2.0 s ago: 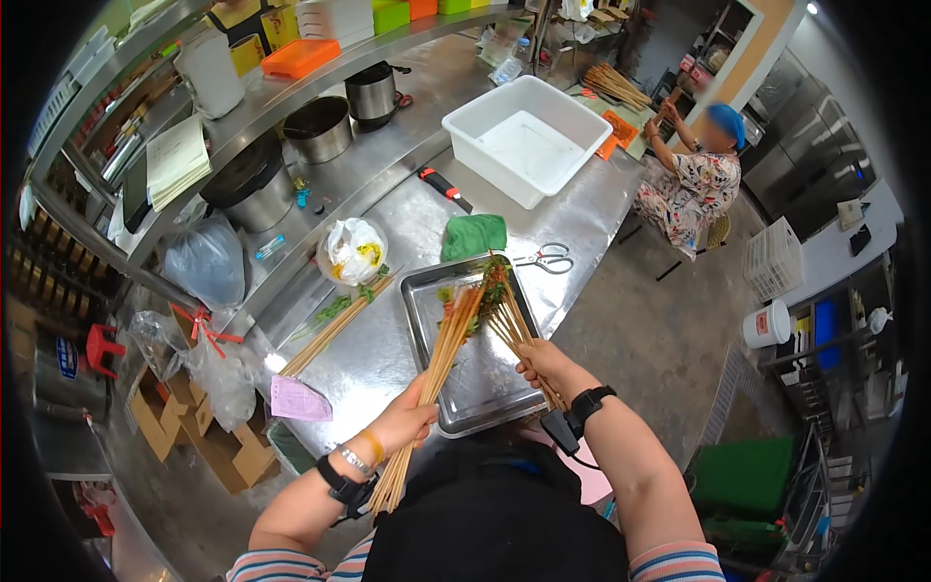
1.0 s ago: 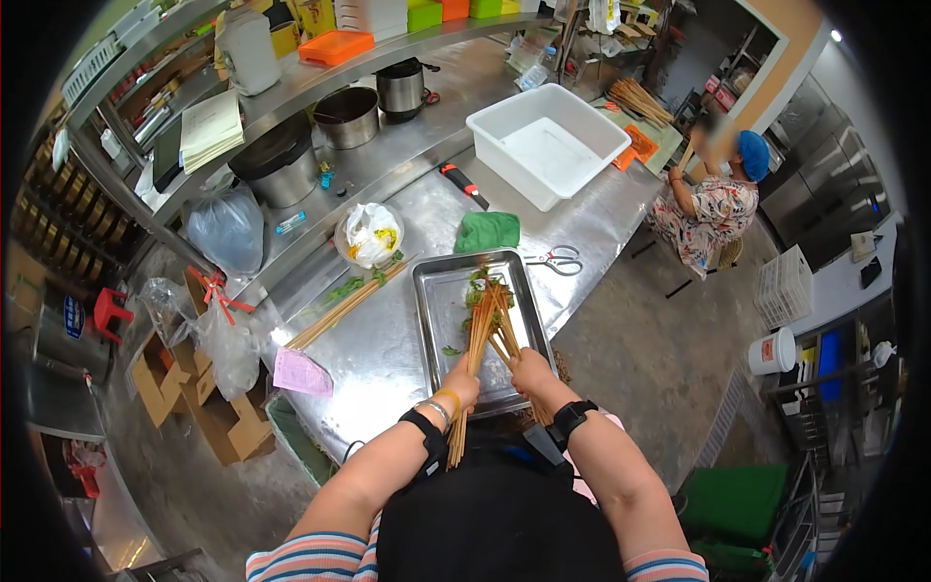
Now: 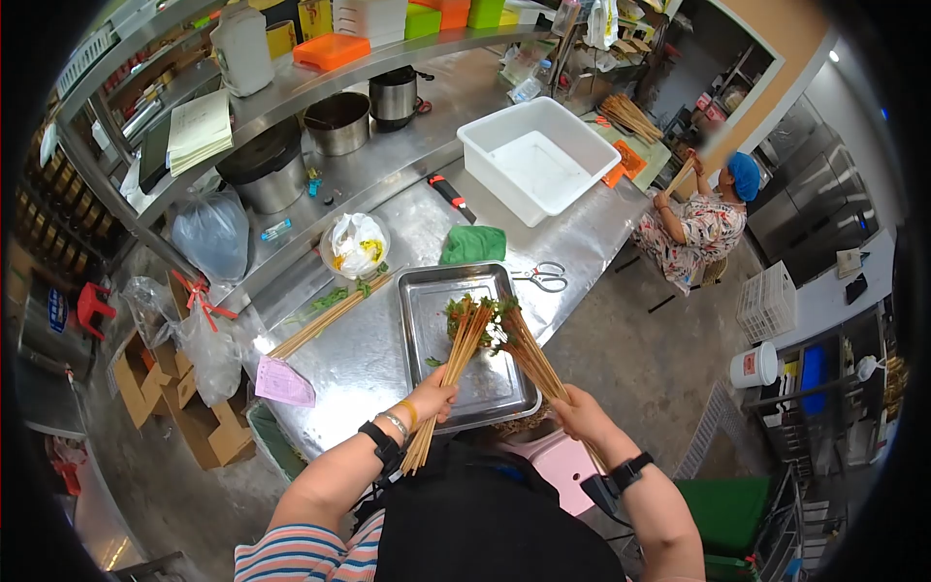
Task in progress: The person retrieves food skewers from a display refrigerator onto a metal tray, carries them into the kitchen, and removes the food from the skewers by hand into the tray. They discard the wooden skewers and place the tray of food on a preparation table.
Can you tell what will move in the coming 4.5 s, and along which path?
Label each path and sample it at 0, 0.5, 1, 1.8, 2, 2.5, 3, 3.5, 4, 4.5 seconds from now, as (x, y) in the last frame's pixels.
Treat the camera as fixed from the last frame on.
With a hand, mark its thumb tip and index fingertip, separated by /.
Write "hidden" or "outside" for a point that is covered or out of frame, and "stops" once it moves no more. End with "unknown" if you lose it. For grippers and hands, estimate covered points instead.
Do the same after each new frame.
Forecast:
bundle of wooden skewers: (448, 378) (425, 379) (425, 375) (413, 375) (423, 378) (441, 375) (445, 368) (438, 367) (443, 371) (431, 382)
bundle of wooden skewers: (550, 384) (522, 362) (501, 367) (528, 348) (521, 346) (502, 352) (542, 372) (567, 365) (497, 359) (508, 337)
meat pieces with green herbs: (479, 316) (461, 312) (455, 313) (476, 306) (475, 306) (463, 304) (474, 305) (467, 308) stops
left hand: (457, 387)/(459, 363) (432, 385)/(437, 368) (430, 368)/(436, 363) (419, 381)/(422, 360) (423, 390)/(429, 369) (449, 381)/(451, 364) (452, 377)/(454, 358) (428, 390)/(436, 374) (429, 395)/(442, 370) (407, 414)/(420, 390)
right hand: (552, 398)/(550, 397) (515, 374)/(516, 381) (505, 378)/(508, 384) (522, 354)/(518, 361) (514, 353)/(512, 357) (503, 366)/(508, 370) (551, 403)/(552, 408) (583, 395)/(590, 393) (531, 381)/(532, 375) (526, 354)/(530, 356)

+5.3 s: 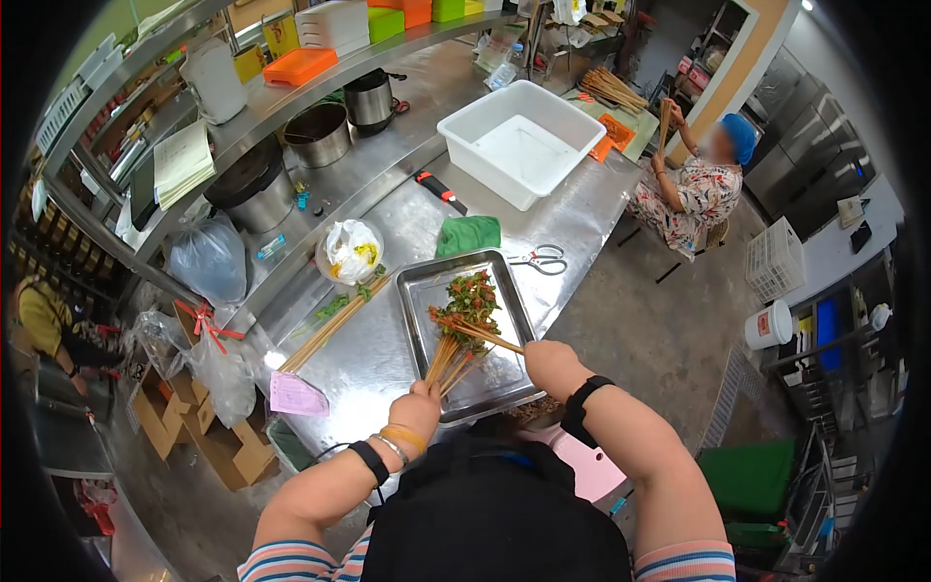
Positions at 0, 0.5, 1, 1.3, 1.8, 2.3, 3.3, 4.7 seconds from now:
bundle of wooden skewers: (441, 372) (413, 391) (418, 389) (430, 378) (424, 380) (432, 390) (417, 393) (410, 395)
bundle of wooden skewers: (506, 345) (526, 333) (515, 359) (512, 366) (532, 366) (512, 336) (504, 360) (510, 360)
left hand: (427, 401)/(433, 379) (391, 433)/(406, 402) (420, 407)/(423, 375) (431, 384)/(435, 358) (429, 381)/(432, 369) (437, 400)/(439, 372) (416, 392)/(420, 388) (413, 404)/(412, 386)
right hand: (537, 364)/(536, 361) (541, 344)/(546, 358) (521, 369)/(522, 382) (526, 379)/(535, 383) (553, 384)/(565, 388) (523, 352)/(533, 357) (512, 371)/(520, 376) (520, 374)/(530, 378)

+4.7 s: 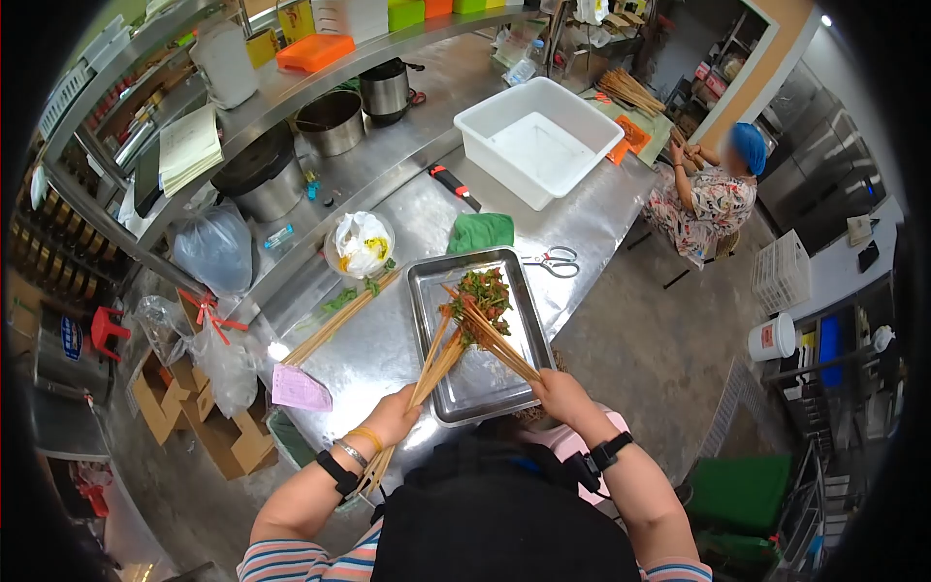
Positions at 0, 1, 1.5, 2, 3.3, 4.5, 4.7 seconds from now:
bundle of wooden skewers: (521, 365) (537, 375) (524, 367) (535, 361) (527, 356) (537, 386) (526, 389)
left hand: (420, 406)/(420, 388) (431, 384)/(431, 379) (419, 402)/(420, 393) (426, 424)/(432, 413) (431, 411)/(438, 379) (398, 384)/(417, 381) (402, 392)/(426, 385)
right hand: (531, 380)/(539, 385) (544, 390)/(545, 404) (533, 379)/(535, 390) (537, 376)/(535, 389) (543, 375)/(550, 378) (549, 411)/(547, 421) (544, 415)/(542, 427)

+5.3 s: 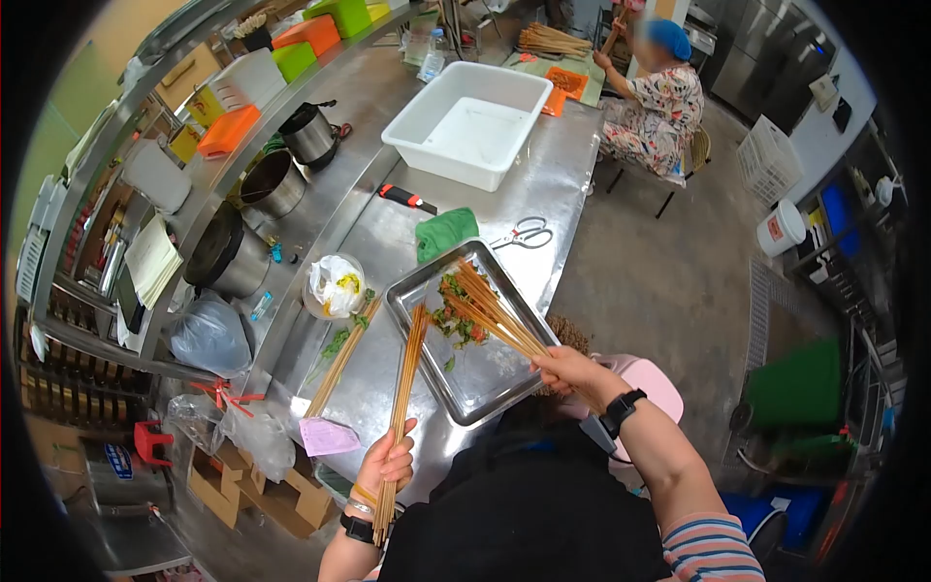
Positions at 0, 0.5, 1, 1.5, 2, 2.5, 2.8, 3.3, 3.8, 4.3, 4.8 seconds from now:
bundle of wooden skewers: (399, 418) (416, 297) hidden hidden hidden hidden hidden hidden hidden hidden hidden
bundle of wooden skewers: (521, 339) (481, 290) (508, 341) (471, 327) (498, 292) (541, 295) (637, 341) (680, 392) (771, 454) (804, 372) (785, 265)
rectangular metal tray: (474, 332) (474, 332) (474, 332) (474, 332) (474, 332) (474, 332) (474, 332) (481, 329) (499, 358) (646, 346) (657, 251)
meat pieces with green herbs: (463, 306) (463, 306) (463, 306) (463, 306) (463, 306) (463, 306) (463, 306) (466, 302) (486, 332) (648, 326) (659, 231)
left hand: (388, 429)/(411, 418) (435, 323)/(439, 317) (512, 412)/(493, 361) (502, 344)/(504, 323) (519, 305)/(519, 316) (568, 326)/(562, 325) (488, 428)/(490, 440) (494, 394)/(520, 398) (522, 422)/(521, 413) (651, 417)/(647, 408) (675, 297)/(664, 290)
right hand: (535, 355)/(535, 368) (468, 307)/(469, 312) (493, 335)/(496, 337) (475, 395)/(478, 395) (577, 356)/(545, 374) (564, 413)/(572, 413) (600, 447)/(602, 446) (643, 477)/(641, 483) (733, 520)/(732, 524) (789, 436)/(789, 436) (802, 318)/(803, 317)

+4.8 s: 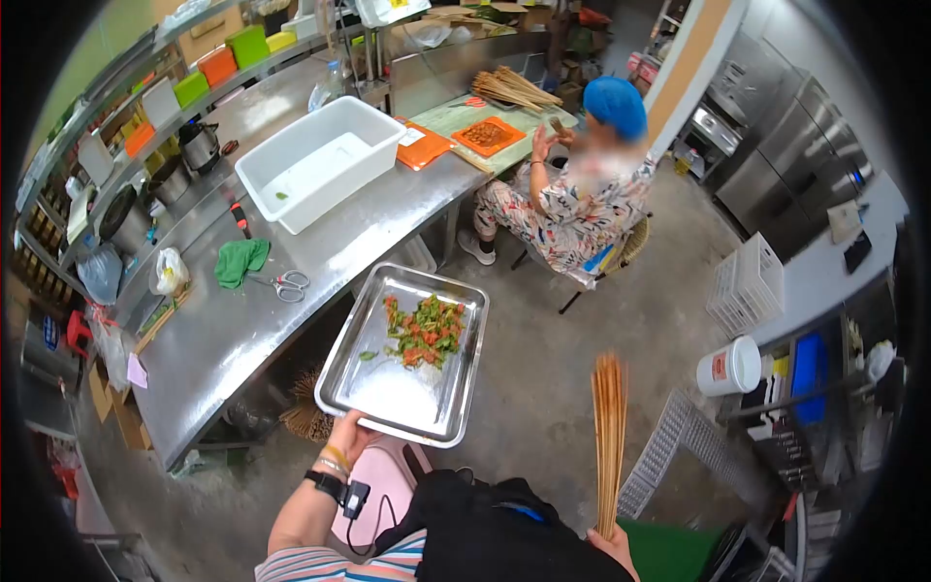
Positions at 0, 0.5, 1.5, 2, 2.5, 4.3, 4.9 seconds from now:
bundle of wooden skewers: (610, 448) (533, 310) (493, 256) (533, 286) (735, 394) hidden hidden
rectangular metal tray: (403, 352) (414, 273) (372, 262) (368, 227) stops
meat pieces with green herbs: (423, 330) (432, 252) (391, 252) (388, 218) stops
left hand: (367, 410)/(371, 397) (383, 306)/(386, 301) (302, 253)/(300, 260) (340, 213)/(342, 209) (686, 400)/(702, 394) unknown
right hand: (589, 533)/(595, 531) (585, 365)/(586, 366) (504, 300)/(510, 307) (526, 338)/(526, 348) (687, 443)/(682, 446) unknown

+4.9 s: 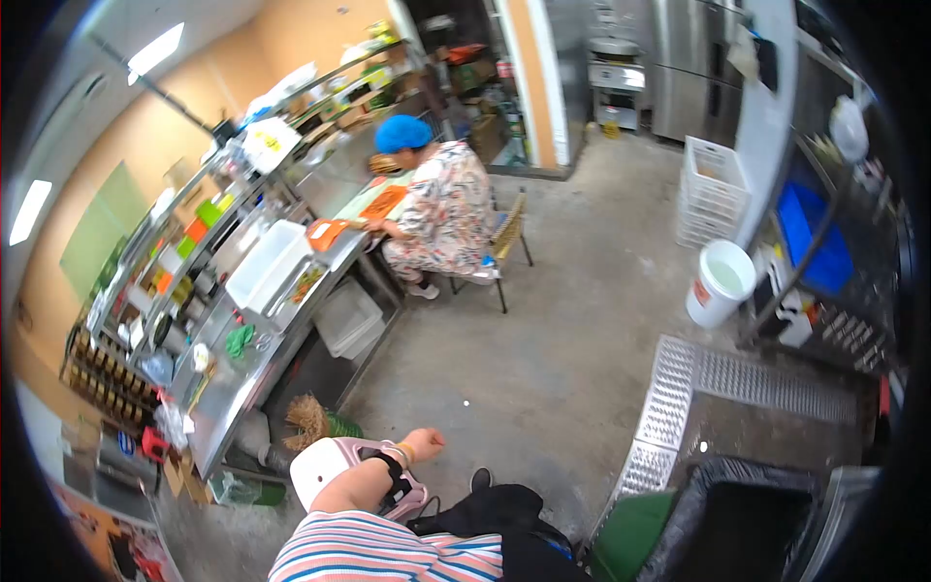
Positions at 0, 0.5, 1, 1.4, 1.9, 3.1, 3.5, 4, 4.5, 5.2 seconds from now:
rectangular metal tray: (301, 288) (301, 288) (301, 288) (301, 288) (301, 288) (319, 271) (320, 265) (330, 252) (345, 246) (340, 250)
pink plastic stool: (345, 474) (345, 474) (330, 470) (317, 459) (295, 427) (295, 427) hidden hidden hidden hidden
meat pieces with green herbs: (305, 282) (305, 282) (305, 282) (305, 282) (305, 282) (328, 264) (328, 259) (341, 246) (356, 239) (350, 244)

